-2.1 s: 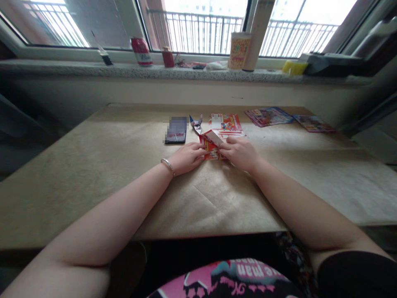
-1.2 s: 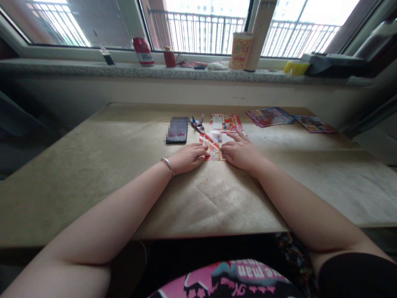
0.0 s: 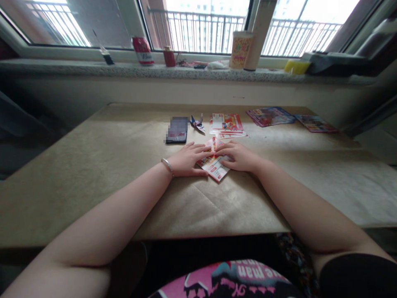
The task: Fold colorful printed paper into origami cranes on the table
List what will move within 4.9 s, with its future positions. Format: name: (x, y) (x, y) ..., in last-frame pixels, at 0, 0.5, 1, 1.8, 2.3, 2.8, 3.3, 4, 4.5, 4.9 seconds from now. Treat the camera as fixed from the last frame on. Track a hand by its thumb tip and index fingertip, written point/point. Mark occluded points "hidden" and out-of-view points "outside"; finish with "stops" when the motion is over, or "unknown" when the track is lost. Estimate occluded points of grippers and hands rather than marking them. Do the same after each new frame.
colorful printed origami paper: (214, 161) (214, 153) (214, 152) (214, 150) (215, 151) (215, 151) (214, 153) (212, 153) stops
left hand: (208, 176)/(215, 154) (208, 164)/(213, 156) (207, 157)/(210, 142) (208, 160)/(214, 152) (210, 160)/(213, 150) (211, 160)/(212, 147) (210, 157)/(211, 141) (206, 150)/(207, 142) (206, 146)/(205, 150) (207, 147)/(205, 147)
right hand: (221, 162)/(214, 157) (225, 163)/(218, 158) (222, 158)/(225, 163) (221, 150)/(225, 154) (221, 151)/(222, 147) (218, 151)/(220, 144) (217, 152)/(218, 140) (217, 152)/(215, 149) (217, 149)/(214, 151) (216, 151)/(217, 154)

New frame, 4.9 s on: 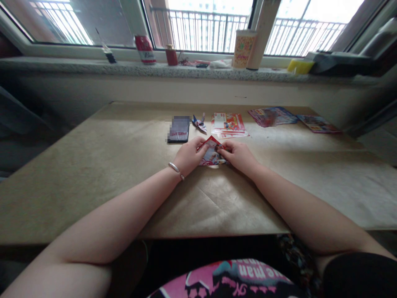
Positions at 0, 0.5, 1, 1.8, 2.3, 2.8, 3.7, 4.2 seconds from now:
colorful printed origami paper: (212, 152) (212, 153) (211, 156) (214, 159) (216, 161) (216, 162) (226, 160) (226, 156)
left hand: (209, 146)/(207, 146) (208, 148)/(206, 148) (209, 145)/(209, 146) (211, 146)/(210, 150) (214, 148)/(212, 150) (214, 148)/(211, 151) (222, 163)/(222, 156) (222, 166)/(224, 154)
right hand: (218, 151)/(219, 153) (218, 149)/(218, 155) (217, 152)/(217, 158) (217, 149)/(219, 149) (217, 148)/(217, 149) (218, 147)/(217, 148) (222, 149)/(222, 150) (223, 145)/(224, 146)

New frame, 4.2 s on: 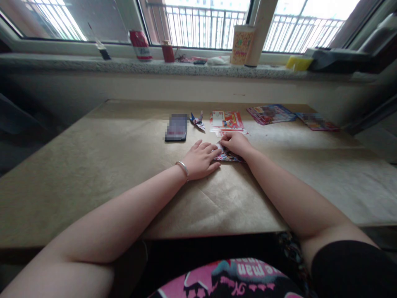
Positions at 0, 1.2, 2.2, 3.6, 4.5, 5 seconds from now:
colorful printed origami paper: (225, 154) (223, 150) (219, 147) (214, 145) stops
right hand: (221, 143)/(222, 145) (223, 140)/(222, 142) (223, 152)/(223, 151) (218, 149)/(213, 141) (218, 149)/(213, 143) (225, 153)/(219, 155)

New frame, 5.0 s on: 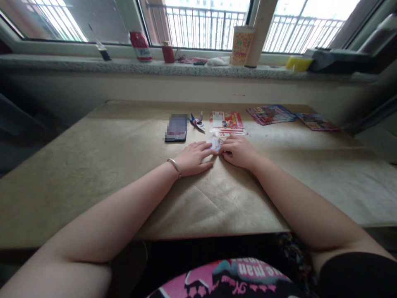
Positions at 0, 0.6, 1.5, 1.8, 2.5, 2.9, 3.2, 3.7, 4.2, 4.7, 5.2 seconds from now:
right hand: (225, 153)/(219, 155) (233, 153)/(227, 155) (245, 154)/(241, 155) (246, 153)/(242, 155) (235, 149)/(229, 149) (225, 153)/(220, 155) (225, 154)/(221, 156) (226, 154)/(222, 156) (226, 154)/(222, 157) (226, 153)/(221, 156) (221, 154)/(218, 151)

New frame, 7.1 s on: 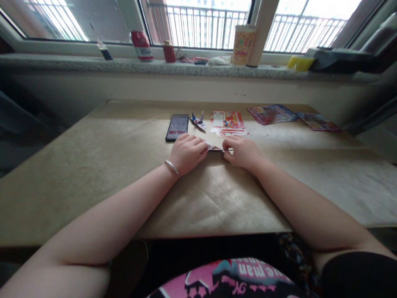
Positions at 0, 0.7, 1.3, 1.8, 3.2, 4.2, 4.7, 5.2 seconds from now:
colorful printed origami paper: (214, 148) (212, 145) (213, 143) (214, 149) (226, 146) (211, 161) (215, 157) (214, 155)
left hand: (207, 149)/(204, 151) (204, 147)/(201, 149) (203, 147)/(200, 149) (211, 153)/(209, 153) (204, 152)/(202, 154) (206, 158)/(210, 146) (208, 164)/(213, 151) (208, 163)/(213, 150)
right hand: (227, 152)/(226, 152) (236, 148)/(235, 147) (234, 143)/(231, 142) (216, 154)/(216, 153) (240, 151)/(239, 152) (223, 155)/(220, 156) (219, 159)/(217, 148) (214, 167)/(213, 149)

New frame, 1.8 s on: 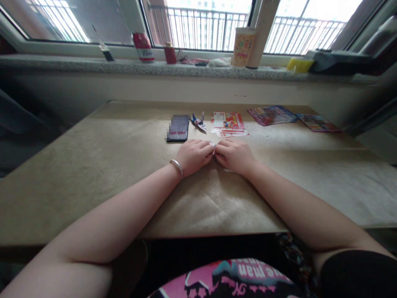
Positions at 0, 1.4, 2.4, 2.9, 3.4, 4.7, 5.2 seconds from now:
colorful printed origami paper: (214, 150) (227, 147) (212, 162) (215, 158) (214, 156) (212, 152) (213, 147)
left hand: (212, 154)/(209, 154) (205, 153)/(202, 154) (207, 158)/(210, 147) (209, 165)/(214, 152) (208, 163)/(213, 151) (208, 160)/(210, 153) (208, 160)/(208, 159)
right hand: (216, 155)/(216, 154) (240, 152)/(239, 153) (223, 156)/(220, 157) (219, 160)/(218, 149) (214, 168)/(214, 150) (219, 161)/(217, 158) (223, 153)/(223, 152)

